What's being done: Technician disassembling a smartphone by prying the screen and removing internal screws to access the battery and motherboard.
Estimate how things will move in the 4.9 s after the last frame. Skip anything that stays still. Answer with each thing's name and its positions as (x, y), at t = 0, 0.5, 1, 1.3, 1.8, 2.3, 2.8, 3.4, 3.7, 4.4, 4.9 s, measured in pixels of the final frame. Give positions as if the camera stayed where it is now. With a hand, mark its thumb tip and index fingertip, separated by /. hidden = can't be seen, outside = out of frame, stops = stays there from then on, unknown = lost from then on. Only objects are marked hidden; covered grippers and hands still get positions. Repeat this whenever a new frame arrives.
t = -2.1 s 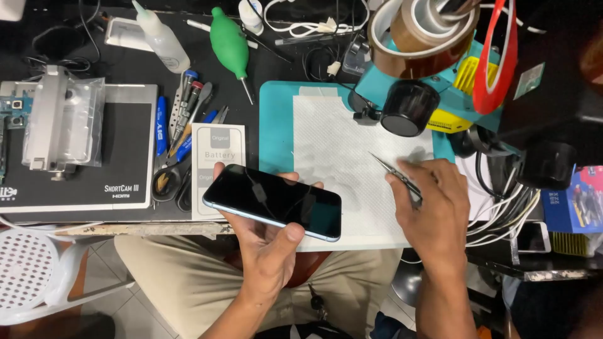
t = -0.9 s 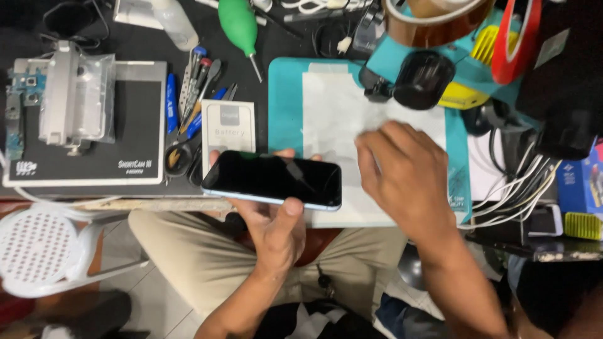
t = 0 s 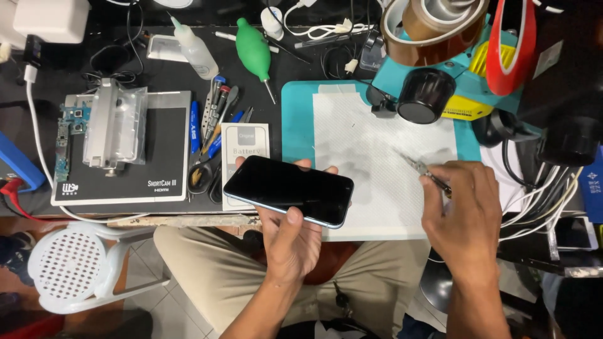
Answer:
silver screwdriver with orange cap: (429, 175) (404, 230) (409, 231) (410, 231) (410, 232) (408, 228) stops
left hand: (294, 210)/(245, 161) (298, 210)/(249, 161) (305, 211)/(254, 161) (312, 216)/(248, 162) (318, 224)/(243, 158) stops
right hand: (425, 177)/(436, 172) (398, 231)/(404, 219) (399, 232)/(407, 221) (404, 232)/(410, 223) (403, 233)/(403, 227) (393, 245)/(406, 214) (412, 230)/(405, 214) (399, 235)/(410, 213) (394, 231)/(408, 216) (398, 232)/(411, 209) (413, 224)/(399, 211)

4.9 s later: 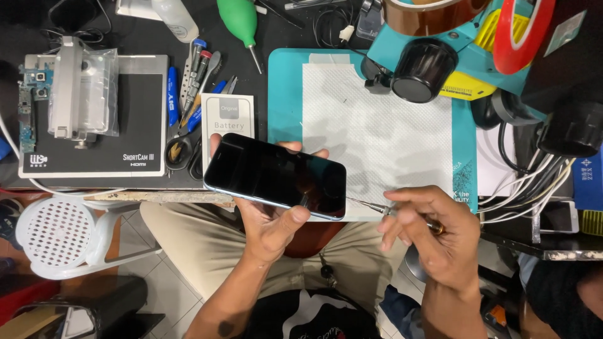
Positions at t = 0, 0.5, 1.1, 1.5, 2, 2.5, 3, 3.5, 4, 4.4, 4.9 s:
silver screwdriver with orange cap: (396, 213) (401, 210) (400, 212) (399, 210) (400, 210) (398, 209) (398, 209) (398, 207) (406, 198) (402, 131) (399, 135)
right hand: (402, 211)/(389, 197) (385, 224)/(396, 190) (381, 226)/(396, 197) (398, 212)/(395, 192) (385, 220)/(406, 188) (391, 215)/(400, 188) (399, 208)/(397, 186) (393, 216)/(394, 195) (384, 200)/(394, 192) (404, 131)/(400, 122) (342, 183)/(344, 189)

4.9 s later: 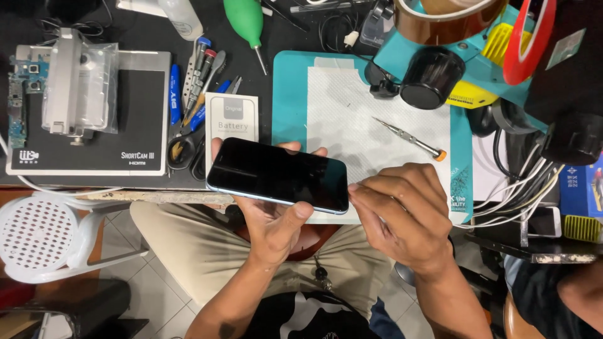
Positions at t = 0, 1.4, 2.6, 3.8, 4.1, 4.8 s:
light blue smartphone: (278, 175) (283, 178) (326, 179) (363, 150) stops
silver screwdriver with orange cap: (410, 139) (394, 134) hidden hidden hidden hidden
white battery box: (232, 130) (232, 130) (232, 130) (232, 130) (238, 129) (258, 120)
left hand: (304, 206)/(224, 144) (296, 209)/(211, 154) (331, 231)/(249, 147) (195, 161)/(191, 137) (218, 190)/(208, 173) (183, 192)/(166, 176)
right hand: (352, 186)/(354, 192) (406, 145)/(407, 136) (339, 235)/(323, 157) (237, 218)/(227, 187) (234, 189)/(223, 161) (255, 191)/(228, 160)

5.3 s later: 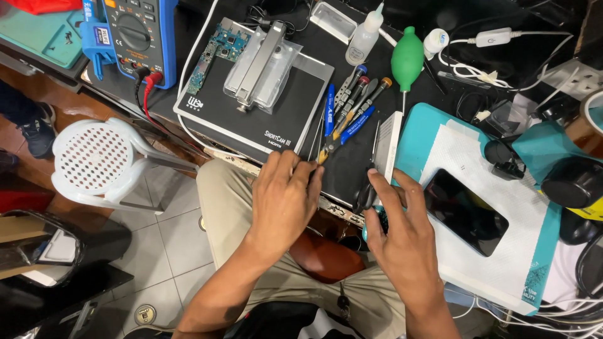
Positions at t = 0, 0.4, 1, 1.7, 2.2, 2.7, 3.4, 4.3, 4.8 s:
light blue smartphone: (465, 212) (465, 212) (465, 212) (465, 212) (465, 212) (465, 212) (476, 224) (515, 247) (516, 251)
white battery box: (386, 151) (387, 152) (384, 150) (368, 111) (372, 128) stops
thin metal pry tool: hidden hidden (305, 152) (308, 150) hidden hidden (591, 329) outside outside
left hand: (321, 168)/(309, 165) (312, 199)/(297, 162) (306, 190)/(294, 179) (307, 189)/(308, 178) (279, 236)/(275, 246) (463, 281)/(488, 248) (462, 241)/(505, 220) (524, 261)/(555, 226) (528, 265)/(555, 235)
right hand: (372, 210)/(370, 177) (370, 210)/(370, 177) (369, 207)/(366, 175) (355, 168)/(344, 121) (347, 211)/(360, 195) (513, 284)/(523, 280) (550, 300)/(552, 293) (579, 306)/outside (584, 304)/outside

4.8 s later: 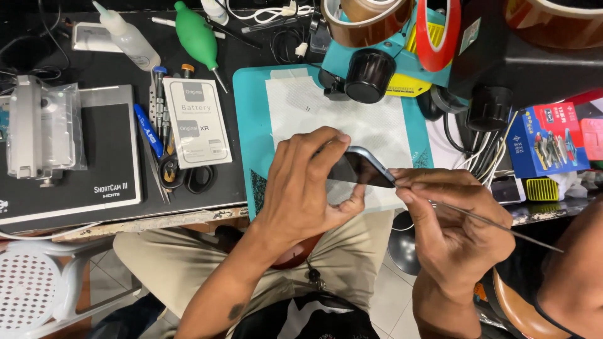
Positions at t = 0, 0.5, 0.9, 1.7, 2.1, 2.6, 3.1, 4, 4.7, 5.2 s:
light blue smartphone: (351, 168) (342, 173) (338, 174) (342, 177) (336, 175) (331, 172) (318, 167) (308, 167) stops
thin metal pry tool: (481, 220) (431, 252) (414, 259) (464, 206) (455, 202) (438, 199) (421, 206) (418, 195) (425, 183) (402, 175)
left hand: (362, 176)/(343, 143) (376, 169)/(358, 150) (375, 170)/(357, 158) (368, 175)/(339, 153) (360, 176)/(330, 150) (356, 182)/(320, 142) (349, 177)/(317, 161) (332, 172)/(317, 165) (326, 162)/(303, 159) (323, 162)/(298, 160)
right hand: (399, 189)/(418, 191) (392, 196)/(398, 191) (392, 191)/(394, 197) (385, 193)/(402, 188) (383, 190)/(398, 188) (380, 189)/(393, 189) (358, 179)/(383, 185) (341, 179)/(363, 178) (352, 169)/(376, 169) (332, 165)/(354, 163)

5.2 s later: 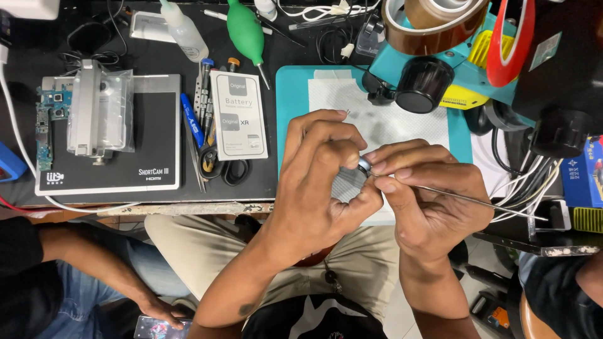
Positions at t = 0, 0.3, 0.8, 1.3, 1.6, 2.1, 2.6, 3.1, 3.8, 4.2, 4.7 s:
light blue smartphone: (347, 175) (344, 171) (343, 172) (339, 171) (339, 169) (342, 169) (339, 167) (349, 170) (354, 170) (351, 193) (344, 176)
thin metal pry tool: (459, 196) (452, 193) (450, 197) (439, 190) (433, 197) (431, 203) (421, 206) hidden hidden hidden (455, 187)
left hand: (372, 172)/(348, 168) (369, 169)/(345, 159) (371, 170)/(344, 165) (351, 180)/(336, 156) (367, 158)/(333, 157) (368, 154)/(337, 158) (360, 152)/(329, 153) (369, 156)/(332, 147) (388, 158)/(351, 157) (364, 236)/(373, 199) (356, 200)/(346, 160)
right hand: (380, 176)/(404, 176) (372, 172)/(398, 173) (371, 174)/(390, 174) (367, 171)/(382, 174) (372, 177)/(386, 182) (370, 180)/(386, 183) (369, 186)/(385, 189) (395, 193)/(409, 201) (366, 189)/(380, 155) (351, 190)/(372, 145) (438, 178)/(402, 161)

